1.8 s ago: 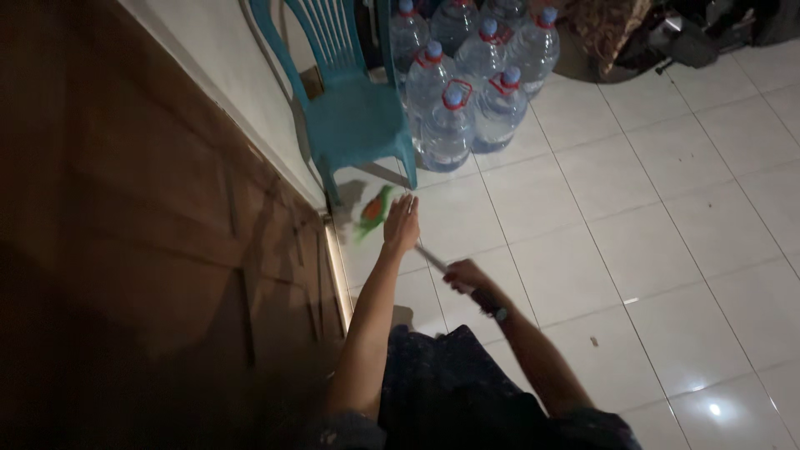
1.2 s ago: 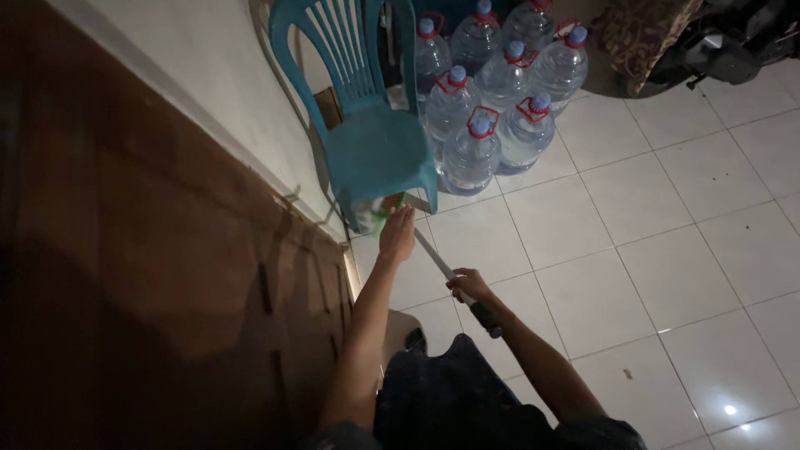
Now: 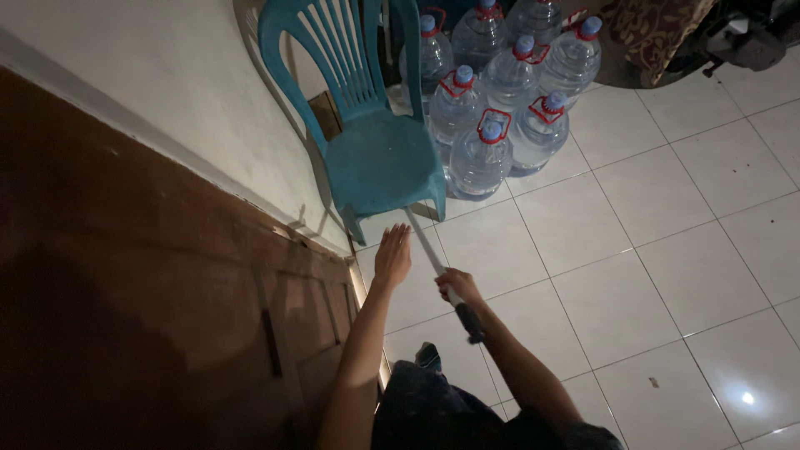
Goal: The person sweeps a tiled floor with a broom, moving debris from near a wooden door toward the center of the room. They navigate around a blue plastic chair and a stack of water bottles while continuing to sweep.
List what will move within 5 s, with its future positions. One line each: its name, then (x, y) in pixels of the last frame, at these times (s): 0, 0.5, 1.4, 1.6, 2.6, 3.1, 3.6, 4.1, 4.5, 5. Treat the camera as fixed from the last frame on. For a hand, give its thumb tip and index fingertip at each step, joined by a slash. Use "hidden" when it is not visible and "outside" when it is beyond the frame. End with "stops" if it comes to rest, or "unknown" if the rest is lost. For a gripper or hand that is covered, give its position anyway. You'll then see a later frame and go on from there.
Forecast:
green and orange broom: (422, 240) (432, 252) (415, 266) (412, 277) (433, 308) (510, 257) (472, 256) (478, 228) (462, 234) (516, 203)
left hand: (405, 245)/(406, 227) (402, 243)/(404, 224) (403, 236)/(400, 219) (401, 242)/(400, 222) (435, 246)/(436, 228) (447, 245)/(446, 227) (444, 219)/(443, 203) (451, 199)/(456, 183) (444, 195)/(447, 180) (442, 194)/(446, 180)
right hand: (444, 274)/(439, 278) (449, 285)/(446, 291) (426, 309)/(429, 293) (427, 305)/(427, 291) (466, 336)/(464, 324) (510, 309)/(516, 291) (490, 296)/(490, 295) (490, 268)/(490, 267) (481, 264)/(478, 265) (492, 244)/(503, 235)

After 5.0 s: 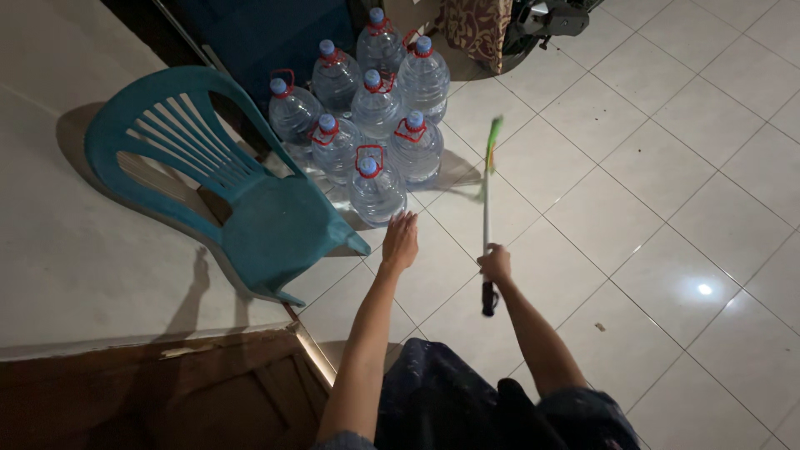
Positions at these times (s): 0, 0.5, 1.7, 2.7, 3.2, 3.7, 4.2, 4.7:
green and orange broom: (486, 212) (444, 294) (510, 256) (479, 229) (516, 232) (493, 232) (475, 212) (504, 182)
left hand: (416, 229)/(414, 214) (441, 233)/(441, 218) (445, 244)/(445, 229) (459, 219)/(461, 204) (455, 195)/(456, 181) (478, 183)/(480, 169) (478, 164)/(482, 150) (465, 138)/(467, 126)
right hand: (479, 259)/(485, 246) (486, 320)/(484, 315) (503, 304)/(507, 295) (480, 268)/(486, 258) (493, 275)/(500, 270) (502, 261)/(502, 262) (484, 240)/(488, 233) (497, 216)/(505, 210)

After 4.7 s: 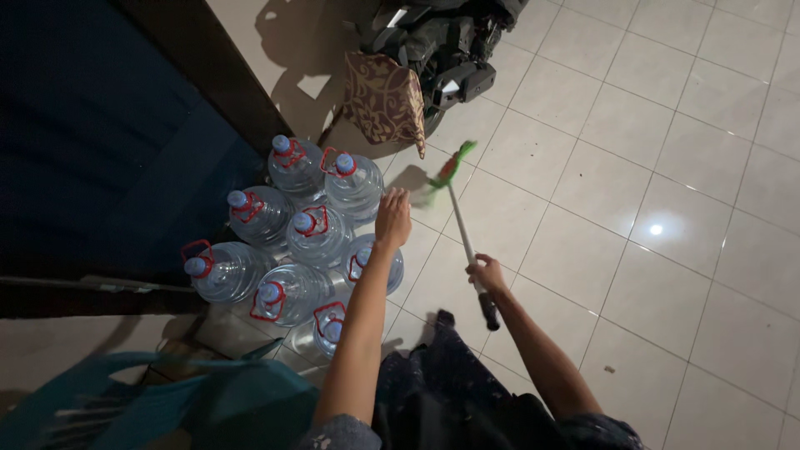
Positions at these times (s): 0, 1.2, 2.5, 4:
green and orange broom: (461, 229) (392, 182) (411, 226) (448, 245)
left hand: (409, 205)/(406, 191) (377, 191)/(375, 179) (388, 193)/(386, 180) (462, 180)/(464, 168)
right hand: (466, 267)/(472, 255) (410, 201)/(406, 201) (429, 260)/(432, 252) (467, 283)/(467, 275)

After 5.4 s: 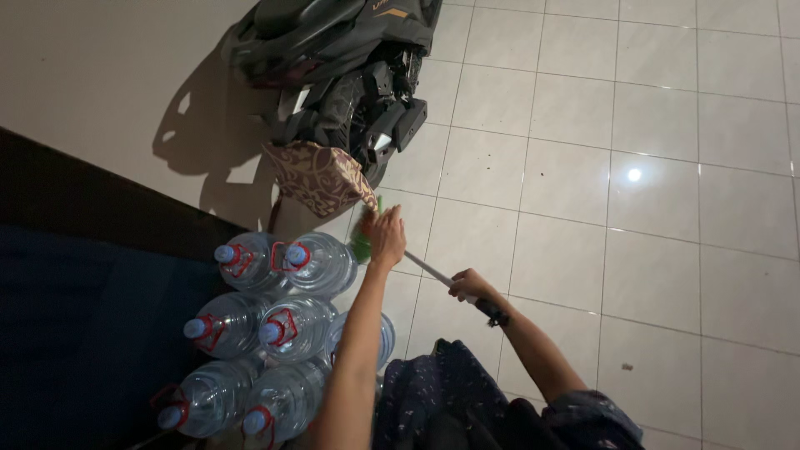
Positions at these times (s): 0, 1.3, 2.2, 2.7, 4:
green and orange broom: (422, 265) (449, 232) (472, 214) (457, 217) (449, 285)
left hand: (403, 220)/(398, 205) (419, 225)/(415, 211) (417, 239)/(413, 225) (418, 240)/(415, 226) (445, 227)/(442, 209)
right hand: (448, 285)/(446, 283) (464, 264)/(469, 257) (464, 263)/(472, 250) (459, 248)/(463, 245) (479, 321)/(478, 307)

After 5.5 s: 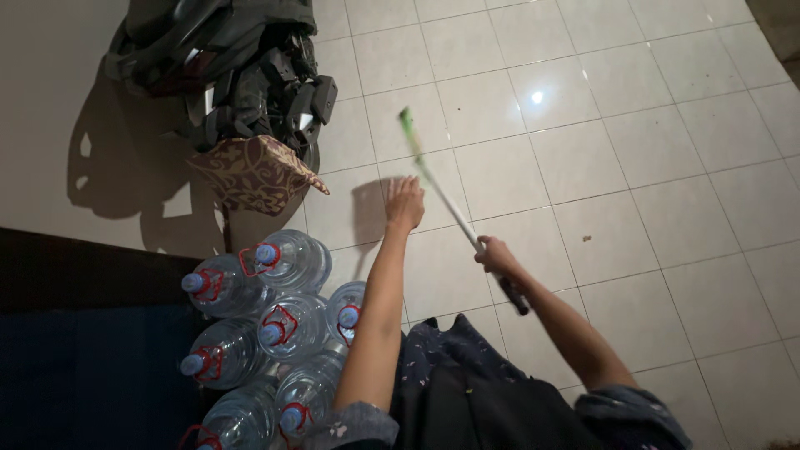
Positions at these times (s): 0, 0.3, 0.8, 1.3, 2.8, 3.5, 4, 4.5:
green and orange broom: (451, 209) (457, 267) (468, 226) (524, 255) (534, 287) (512, 275) (609, 348) (555, 289)
left hand: (422, 191)/(416, 177) (440, 193)/(436, 178) (435, 195)/(431, 180) (486, 205)/(486, 190) (506, 245)/(518, 231) (505, 253)/(517, 241) (527, 254)/(536, 243) (565, 253)/(577, 241)
right hand: (477, 260)/(477, 245) (499, 290)/(497, 286) (494, 272)/(495, 258) (528, 296)/(529, 291) (522, 349)/(534, 334) (498, 311)/(501, 307) (569, 376)/(579, 373) (546, 320)/(551, 312)

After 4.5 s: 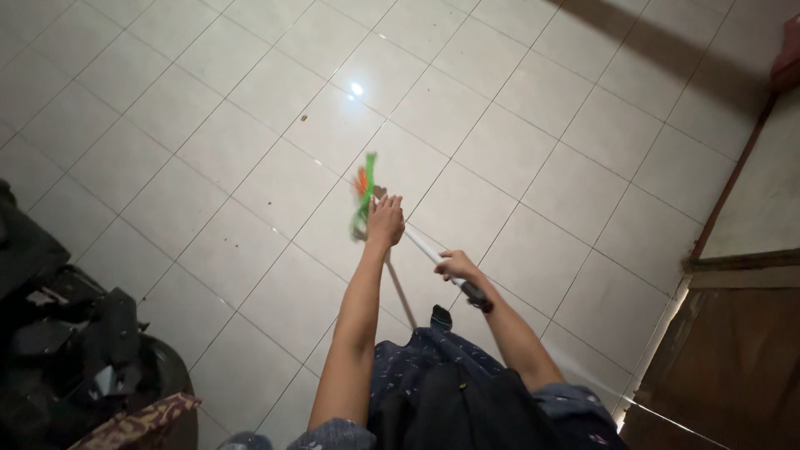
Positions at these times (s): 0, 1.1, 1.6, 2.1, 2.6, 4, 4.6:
green and orange broom: (419, 241) (439, 187) (518, 215) (459, 178) (502, 214) (473, 126) (498, 169)
left hand: (399, 213)/(399, 196) (409, 191)/(409, 173) (418, 181)/(417, 175) (429, 157)/(431, 141) (429, 162)/(428, 155) (452, 120)/(451, 118) (448, 135)/(447, 128)
right hand: (432, 269)/(433, 259) (466, 225)/(466, 210) (500, 242)/(503, 241) (489, 217)/(488, 204) (481, 243)/(483, 243) (503, 165)/(503, 154) (486, 193)/(490, 193)

